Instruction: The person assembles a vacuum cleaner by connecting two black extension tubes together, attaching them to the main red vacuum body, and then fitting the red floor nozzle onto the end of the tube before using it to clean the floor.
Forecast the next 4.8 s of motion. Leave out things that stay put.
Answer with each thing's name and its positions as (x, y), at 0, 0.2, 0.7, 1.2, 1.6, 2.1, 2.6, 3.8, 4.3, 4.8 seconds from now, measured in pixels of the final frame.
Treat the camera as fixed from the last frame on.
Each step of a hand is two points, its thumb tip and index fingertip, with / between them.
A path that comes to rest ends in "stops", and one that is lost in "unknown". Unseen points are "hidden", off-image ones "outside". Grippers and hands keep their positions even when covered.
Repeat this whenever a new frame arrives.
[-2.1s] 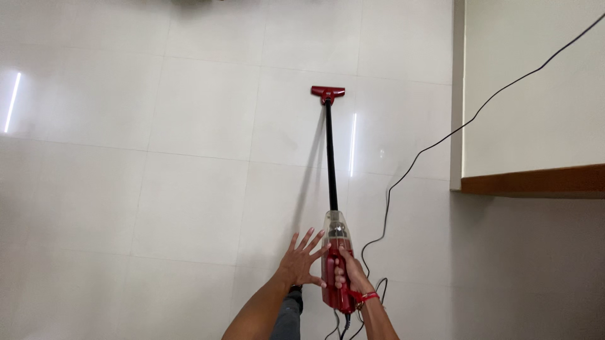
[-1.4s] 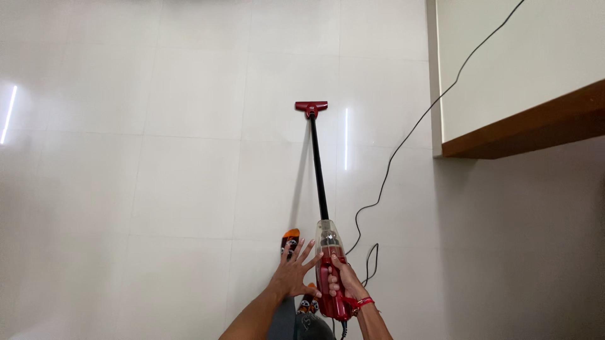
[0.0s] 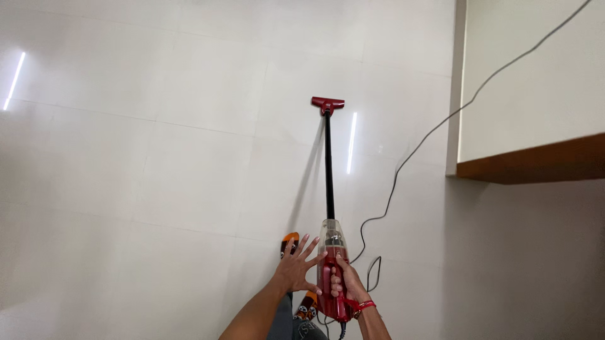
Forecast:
red stick vacuum cleaner: (331, 228) (327, 225) (323, 222) (325, 214) (328, 212) (331, 235) (333, 268) (319, 191) (310, 165) (308, 158)
left hand: (322, 297)/(326, 252) (318, 294)/(321, 250) (315, 291)/(315, 249) (319, 279)/(322, 230) (321, 268)/(324, 219) (321, 294)/(326, 247) (315, 330)/(328, 282) (307, 237)/(315, 202) (296, 211)/(304, 179) (292, 210)/(305, 172)
right hand: (339, 256)/(335, 271) (336, 251)/(333, 267) (333, 247)/(330, 262) (335, 240)/(332, 255) (337, 241)/(333, 255) (338, 265)/(335, 282) (341, 303)/(339, 322) (326, 219)/(322, 233) (315, 191)/(310, 204) (314, 183)/(309, 196)

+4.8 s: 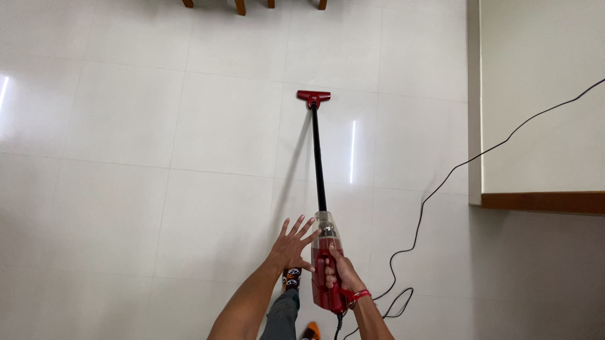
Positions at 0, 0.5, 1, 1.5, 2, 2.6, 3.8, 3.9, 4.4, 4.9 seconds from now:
red stick vacuum cleaner: (324, 219) (318, 249) (309, 298) (308, 319) (306, 304) (296, 261) (290, 222) (290, 225) (281, 259) (272, 297)
left hand: (314, 277)/(320, 232) (306, 311)/(313, 258) outside/(305, 304) outside/(303, 322) outside/(302, 312) (283, 324)/(293, 268) (277, 283)/(287, 234) (277, 286)/(286, 237) (270, 324)/(277, 270) outside/(268, 307)
right hand: (333, 246)/(330, 262) (326, 278)/(324, 295) (316, 328)/outside outside (315, 335)/outside (304, 292)/(300, 309) (299, 246)/(295, 261) (298, 250)/(294, 264) (291, 280)/(288, 296) (281, 317)/(278, 336)

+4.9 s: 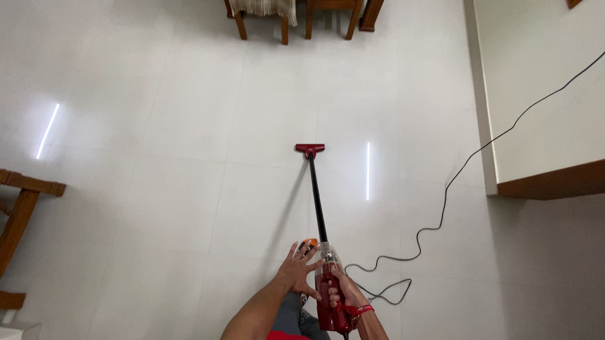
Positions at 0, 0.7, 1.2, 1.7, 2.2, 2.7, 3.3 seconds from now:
red stick vacuum cleaner: (326, 250) (319, 225) (311, 194) (311, 183) (311, 198) (311, 227) (309, 262)
left hand: (320, 303)/(323, 259) (311, 271)/(317, 233) (297, 240)/(307, 205) (299, 229)/(308, 196) (298, 243)/(307, 209) (300, 274)/(307, 237) (295, 312)/(304, 267)
right hand: (334, 268)/(333, 282) (327, 239)/(325, 252) (318, 214)/(313, 224) (319, 202)/(315, 210) (318, 217)/(314, 226) (319, 241)/(315, 254) (315, 277)/(312, 290)

